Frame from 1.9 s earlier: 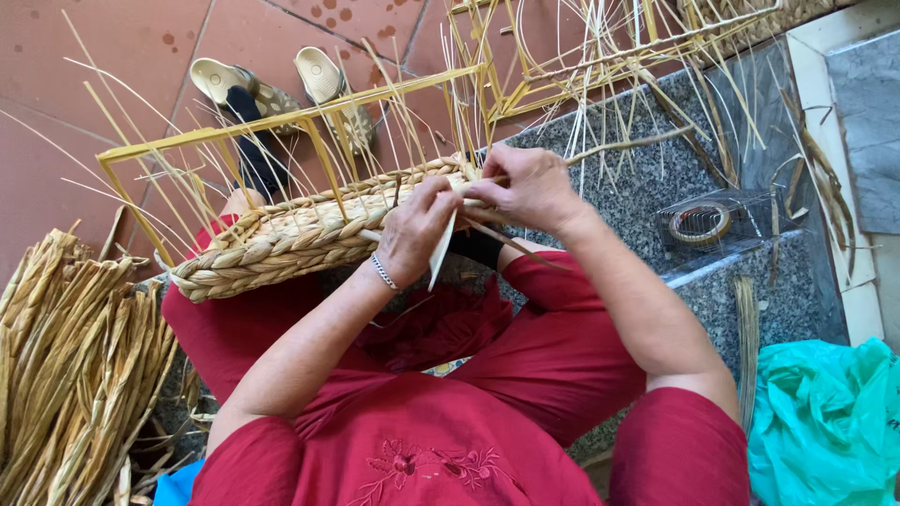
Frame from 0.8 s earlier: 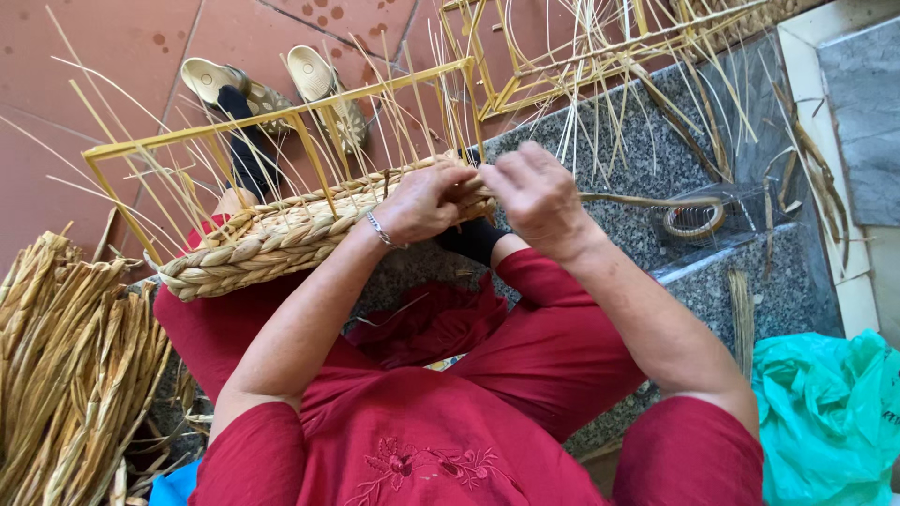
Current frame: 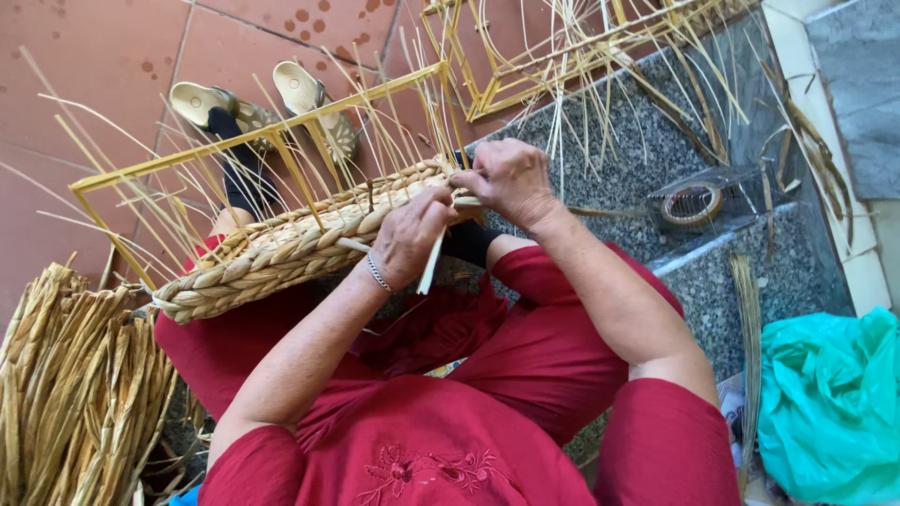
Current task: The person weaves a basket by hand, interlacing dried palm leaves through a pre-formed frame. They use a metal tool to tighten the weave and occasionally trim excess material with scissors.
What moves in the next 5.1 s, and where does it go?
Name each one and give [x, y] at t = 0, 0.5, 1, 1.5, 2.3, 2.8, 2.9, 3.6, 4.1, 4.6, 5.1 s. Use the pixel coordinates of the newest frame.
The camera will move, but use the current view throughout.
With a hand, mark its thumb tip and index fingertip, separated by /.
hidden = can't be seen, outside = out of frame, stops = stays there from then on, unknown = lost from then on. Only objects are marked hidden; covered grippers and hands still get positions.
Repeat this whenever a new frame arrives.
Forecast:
partly woven basket on yellow frame: [302, 228] [293, 205] [288, 198] [315, 201] [318, 218] [318, 214] [319, 213] [311, 222] [302, 226] [305, 227] [320, 217]
dark metal scissors: hidden [667, 331] hidden hidden [394, 258] [390, 253] [391, 252] [441, 241] [427, 238] [438, 234] [425, 278]
long dried leaf strand: [584, 211] [515, 183] [522, 181] [567, 200] stops
left hand: [452, 218]/[447, 213] [400, 146]/[402, 135] [404, 145]/[403, 125] [332, 230]/[324, 209] [342, 231]/[341, 222] [346, 214]/[346, 206] [343, 212]/[341, 206] [390, 184]/[390, 182] [382, 209]/[381, 204] [351, 203]/[350, 205] [342, 275]/[346, 275]
right hand: [453, 179]/[486, 176] [657, 175]/[664, 171] [622, 326]/[636, 315] [671, 315]/[692, 309] [396, 279]/[384, 221] [395, 272]/[383, 221] [398, 271]/[384, 221] [443, 269]/[442, 212] [424, 262]/[426, 207] [437, 259]/[437, 209] [426, 293]/[417, 266]

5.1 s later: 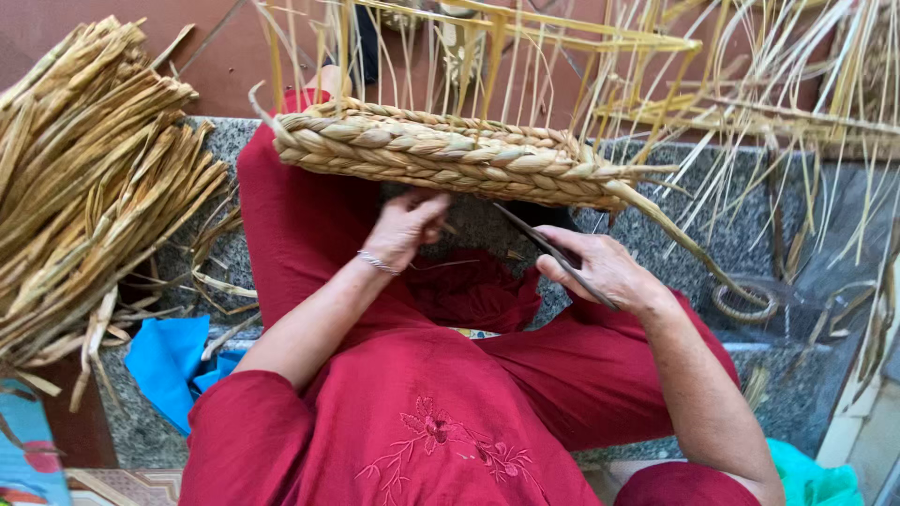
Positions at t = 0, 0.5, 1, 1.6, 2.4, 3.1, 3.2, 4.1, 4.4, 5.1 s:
dark metal scissors: [548, 250] [492, 230] [502, 248] [560, 246] [527, 225] [549, 236] [548, 236] [606, 254] [628, 255] [632, 245]
left hand: [443, 200]/[443, 200] [438, 209]/[440, 213] [444, 236]/[448, 233] [483, 197]/[482, 210] [478, 205]/[482, 205] [481, 204]/[485, 203] [481, 203]/[485, 203] [507, 219]/[525, 209] [542, 188]/[537, 188] [551, 196]/[553, 198]
right hand: [539, 264]/[535, 233] [472, 234]/[475, 224] [482, 255]/[490, 238] [548, 261]/[551, 230] [504, 236]/[527, 217] [535, 254]/[546, 222] [533, 250]/[540, 222] [590, 272]/[599, 235] [611, 272]/[616, 231] [619, 261]/[619, 226]

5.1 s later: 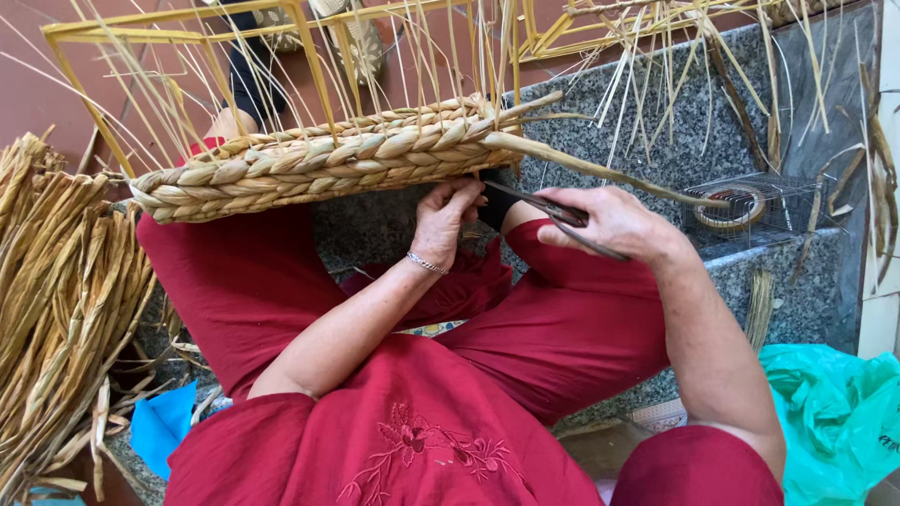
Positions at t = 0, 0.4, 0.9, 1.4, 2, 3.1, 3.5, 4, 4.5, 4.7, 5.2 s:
partly woven basket on yellow frame: [323, 148] [323, 148] [323, 148] [323, 148] [323, 148] [323, 148] [323, 148] [323, 148] [323, 148] [321, 166] [227, 178]
dark metal scissors: [555, 215] [549, 201] [548, 200] [612, 212] [591, 189] [592, 199] [604, 184] [570, 192] stops
left hand: [472, 186]/[478, 185] [472, 192]/[476, 195] [468, 194]/[473, 193] [493, 207]/[494, 197] [510, 188]/[523, 193] [514, 246]/[498, 256] [431, 243]/[442, 220] [14, 274]/[21, 264] [87, 287]/[73, 288] [114, 297]/[92, 289] [111, 269]/[114, 257]
right hand: [544, 237]/[540, 198] [537, 211]/[527, 194] [531, 212]/[525, 192] [588, 232]/[572, 195] [575, 205]/[559, 182] [580, 215]/[564, 201] [589, 206]/[608, 168] [564, 212]/[573, 169] [531, 168]/[530, 127] [512, 174]/[510, 126] [428, 167]/[422, 156]

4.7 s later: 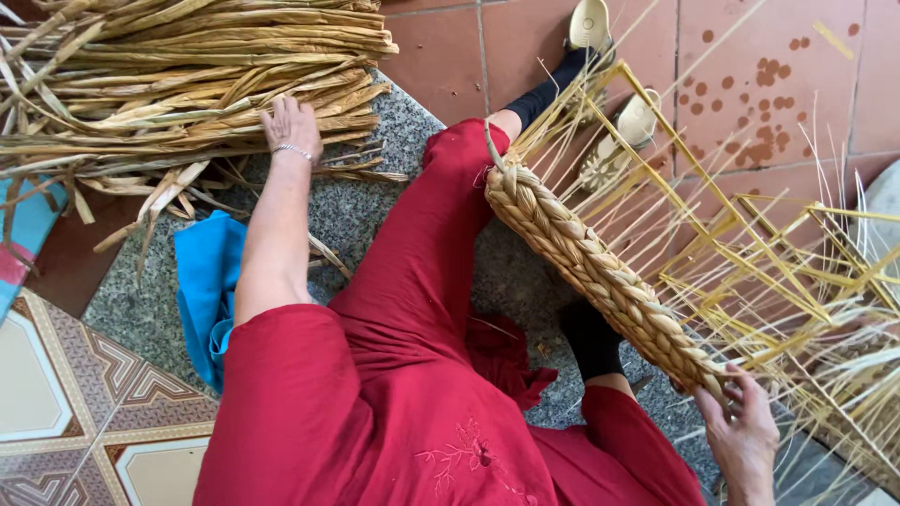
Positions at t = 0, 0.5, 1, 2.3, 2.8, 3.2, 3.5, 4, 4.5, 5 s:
partly woven basket on yellow frame: [616, 260] [639, 250] [664, 244] [656, 250] [659, 252] [638, 236] [625, 235] [606, 231] [841, 349] [678, 270]
long dried leaf strand: hidden [458, 141] outside outside outside [868, 312] [857, 271] [732, 361] outside [722, 325]
left hand: [311, 123]/[306, 102] [425, 160]/[434, 155] [735, 355]/[751, 347] [765, 347]/[782, 331] [736, 357]/[765, 348] [746, 344]/[780, 322] [755, 359]/[734, 340] [747, 355]/[723, 344] [779, 271]/[741, 267] [620, 229]/[603, 229]
right hand: [699, 389]/[730, 364] [722, 365]/[734, 360] outside [779, 385]/[783, 378] [811, 414]/[826, 421] [790, 352]/[795, 346] [790, 336]/[780, 317] [742, 355]/[734, 358] [871, 388]/[891, 394] [730, 336]/[739, 338]

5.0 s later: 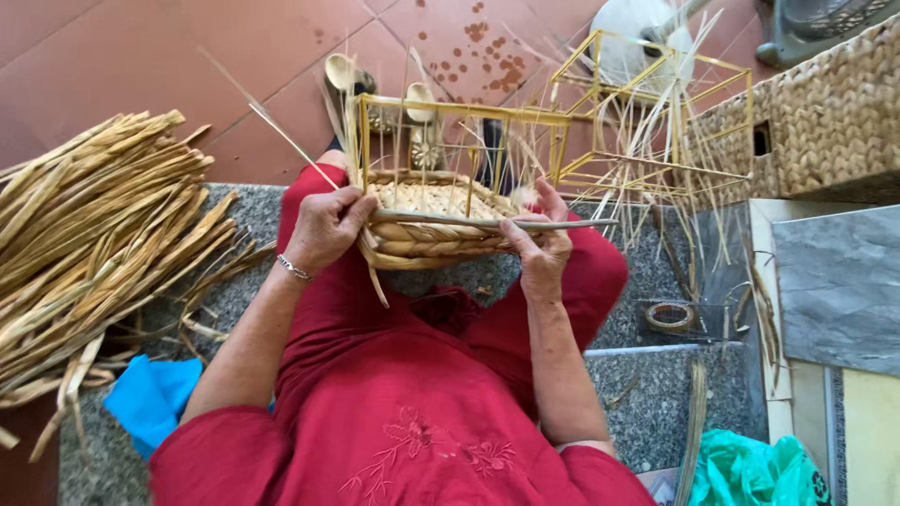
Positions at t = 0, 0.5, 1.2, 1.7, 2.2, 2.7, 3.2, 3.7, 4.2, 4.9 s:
partly woven basket on yellow frame: [447, 204] [432, 211] [427, 213] [429, 212] [422, 216] [437, 207] [442, 212] [442, 209] [429, 212] [429, 210]
long dried leaf strand: [492, 222] [467, 240] [493, 248] [493, 247] [485, 281] [483, 291] [425, 271] [461, 255] [482, 293] [459, 257]
left hand: [372, 203]/[366, 211] [368, 213]/[368, 201] [383, 223]/[373, 237] [398, 237]/[396, 191] [415, 257]/[411, 221] [397, 242]/[397, 231] [398, 228]/[392, 215] [414, 239]/[420, 226] [427, 256]/[421, 246] [411, 259]/[406, 245]
right hand: [507, 225]/[512, 223] [493, 253]/[505, 252] [420, 235]/[413, 222] [435, 229]/[434, 225] [430, 227]/[437, 227] [426, 235]/[428, 221] [421, 251]/[436, 250] [464, 266]/[470, 251] [470, 228]/[483, 228] [434, 238]/[459, 235]

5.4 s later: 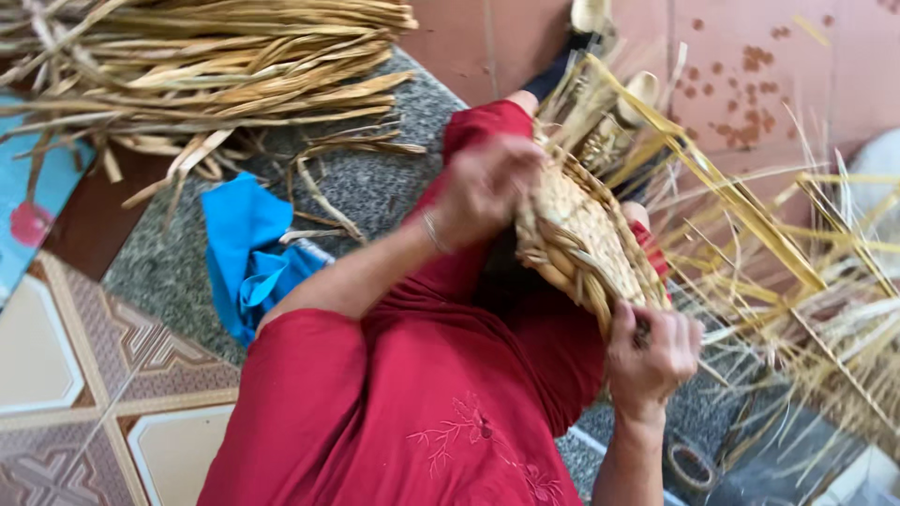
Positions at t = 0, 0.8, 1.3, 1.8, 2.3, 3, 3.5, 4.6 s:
partly woven basket on yellow frame: [591, 232] [606, 228] [652, 248] [684, 260] [678, 263] [684, 267] [666, 257] [675, 262]
long dried leaf strand: [591, 288] [604, 293] [645, 336] hidden hidden hidden hidden hidden
long dried leaf strand: hidden [448, 170] [759, 409] [666, 290] [715, 345] [704, 342] [724, 351] [716, 351]
left hand: [528, 181]/[535, 160] [427, 189]/[437, 189] [588, 251]/[604, 236] [615, 278]/[628, 274] [631, 277]/[643, 269] [638, 281]/[682, 279] [659, 288]/[658, 280] [630, 295]/[657, 290]
right hand: [624, 302]/[637, 313] [596, 297]/[595, 285] outside [673, 306]/[688, 310] [637, 292]/[665, 292] [675, 325]/[693, 318] [692, 319]/[684, 314] [673, 363]/[690, 352]

